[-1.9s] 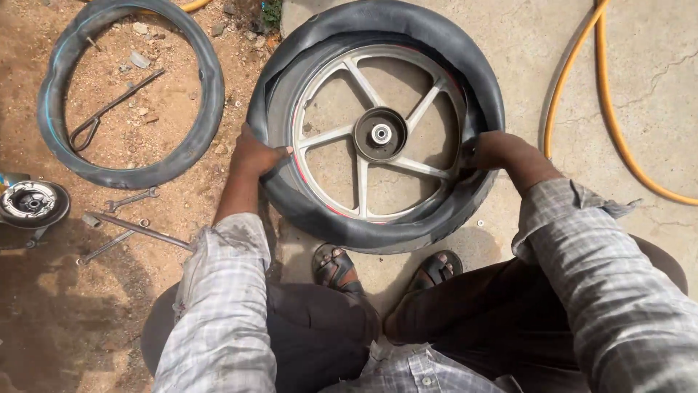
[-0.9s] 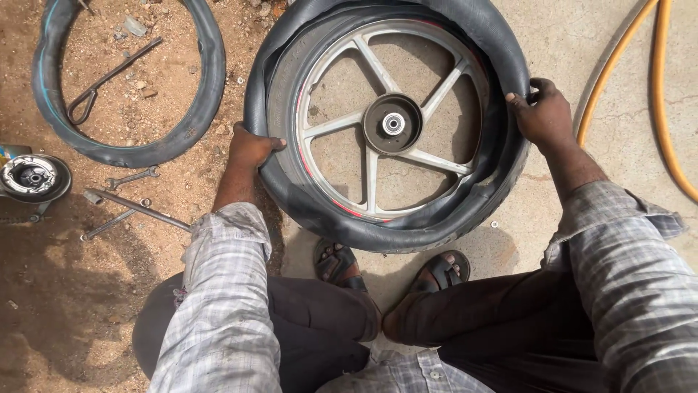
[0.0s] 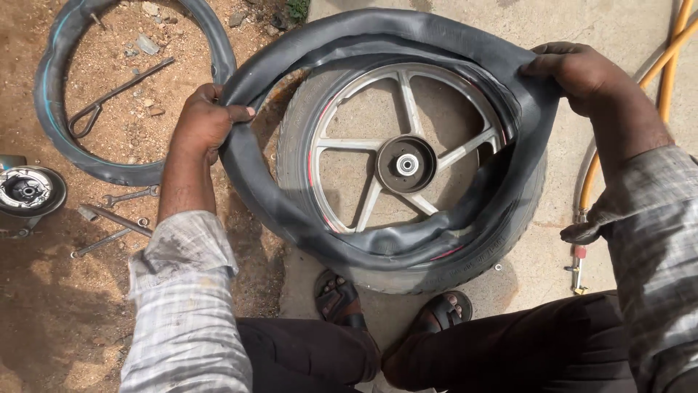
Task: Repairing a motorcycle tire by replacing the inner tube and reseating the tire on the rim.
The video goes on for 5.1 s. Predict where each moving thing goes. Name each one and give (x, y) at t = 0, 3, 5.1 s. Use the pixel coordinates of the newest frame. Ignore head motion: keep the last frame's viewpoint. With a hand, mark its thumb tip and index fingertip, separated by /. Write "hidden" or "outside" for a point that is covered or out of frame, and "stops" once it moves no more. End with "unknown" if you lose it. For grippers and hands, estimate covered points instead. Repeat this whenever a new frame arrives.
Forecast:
limp black slit rubber tube liner: (390, 138) (446, 119) (398, 151)
left hand: (249, 111)/(235, 96) outside (265, 130)/(278, 132)
right hand: (526, 71)/(525, 61) (506, 89)/(518, 86) unknown

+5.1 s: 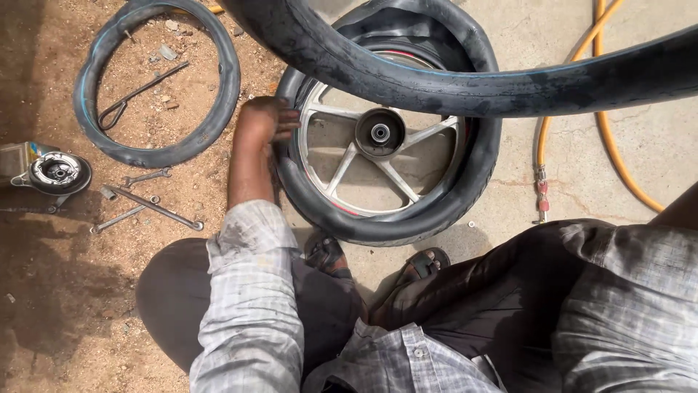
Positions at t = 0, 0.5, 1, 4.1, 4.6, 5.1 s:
limp black slit rubber tube liner: (387, 120) (392, 106) stops
wet inflated black inner tube: hidden hidden (425, 79) (385, 93) stops
small metal wrench: hidden hidden hidden (357, 194) (357, 153) (337, 160)

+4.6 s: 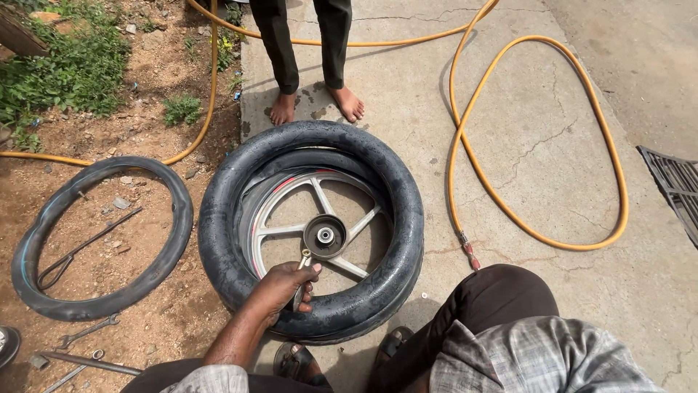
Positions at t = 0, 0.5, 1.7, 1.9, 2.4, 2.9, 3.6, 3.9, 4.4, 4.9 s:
wet inflated black inner tube: (311, 229) (311, 229) (311, 229) (319, 228) (324, 222) (333, 217) (330, 218) (323, 220) (321, 224) (324, 229)
small metal wrench: (301, 277) (284, 287) hidden hidden hidden (304, 298) (304, 297) (302, 290) (304, 288) hidden
small cross-shaped valve tool: hidden hidden hidden (318, 233) (316, 262) (310, 287) (308, 287) (308, 282) hidden hidden
left hand: (319, 268)/(316, 279) (299, 271)/(302, 285) (277, 243)/(274, 246) (288, 267)/(282, 266) (301, 294)/(302, 300) (302, 303)/(303, 293) (304, 304)/(307, 295) (306, 293)/(304, 294) (310, 291)/(307, 288) (307, 296)/(308, 293)

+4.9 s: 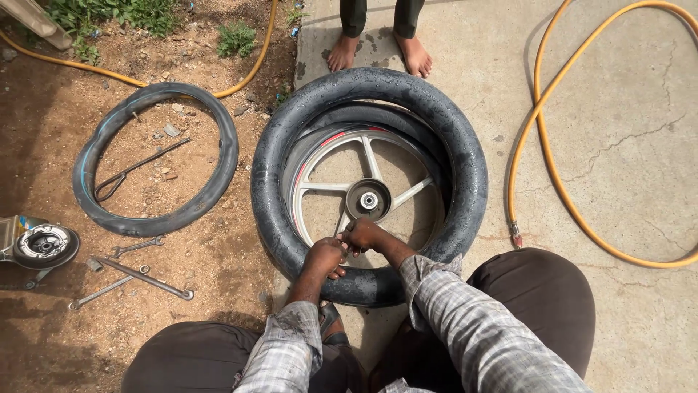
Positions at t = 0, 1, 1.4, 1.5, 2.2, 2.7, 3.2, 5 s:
left hand: (340, 251)/(341, 247) (342, 253)/(340, 253) (342, 252)/(339, 252) (343, 251)/(340, 254) (345, 252)/(341, 254) (345, 252)/(341, 254) (354, 237)/(349, 241) (309, 389)/(289, 349)
right hand: (338, 235)/(346, 244) (339, 243)/(351, 250) (338, 239)/(346, 243) (336, 232)/(349, 239) (341, 236)/(346, 234) (344, 232)/(348, 233) (356, 224)/(352, 231) unknown

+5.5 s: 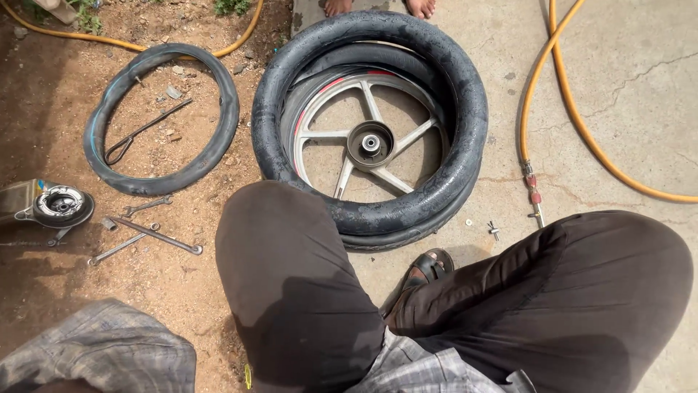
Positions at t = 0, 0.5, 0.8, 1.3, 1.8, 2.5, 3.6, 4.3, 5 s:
limp black slit rubber tube liner: (371, 139) (371, 139) (371, 139) (371, 139) (371, 139) (371, 139) (354, 148) (363, 146) (367, 157)
wet inflated black inner tube: (370, 122) (370, 122) (371, 120) (374, 129) (383, 127) (376, 105) (367, 120) (379, 114) (383, 127)
left hand: (322, 250)/(297, 208) outside/(144, 5) (278, 135)/(242, 124) (286, 160)/(252, 152) (298, 171)/(259, 160) (299, 185)/(285, 186) (302, 204)/(257, 182) (310, 206)/(264, 192) (261, 160)/(258, 158)

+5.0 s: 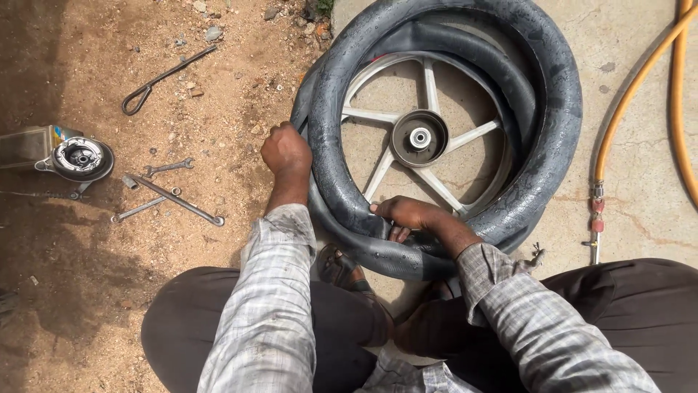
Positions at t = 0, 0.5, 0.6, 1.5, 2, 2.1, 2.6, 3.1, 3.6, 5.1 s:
limp black slit rubber tube liner: (417, 151) (422, 145) (423, 135) (392, 124) (405, 138) (407, 138) (404, 140) (413, 140) (417, 140) (398, 128)
wet inflated black inner tube: (445, 122) (446, 120) (449, 112) (413, 137) (433, 112) (439, 110) (411, 113) (417, 127) (416, 132) (398, 125)
left hand: (294, 138)/(291, 134) (318, 31)/(315, 32) (325, 26)/(317, 27) (472, 131)/(454, 123) (539, 170)/(528, 164) (545, 169)/(532, 163) (484, 135)/(462, 133) (512, 181)/(485, 195) (441, 72)/(438, 91) (465, 33)/(446, 53)
right hand: (374, 203)/(377, 211) (360, 223)/(379, 230) (351, 193)/(360, 193) (554, 86)/(564, 112) (542, 129)/(556, 122) (532, 141)/(543, 129) (535, 130)/(537, 132) (553, 132)/(548, 120) (514, 90)/(501, 77) (526, 80)/(538, 82)

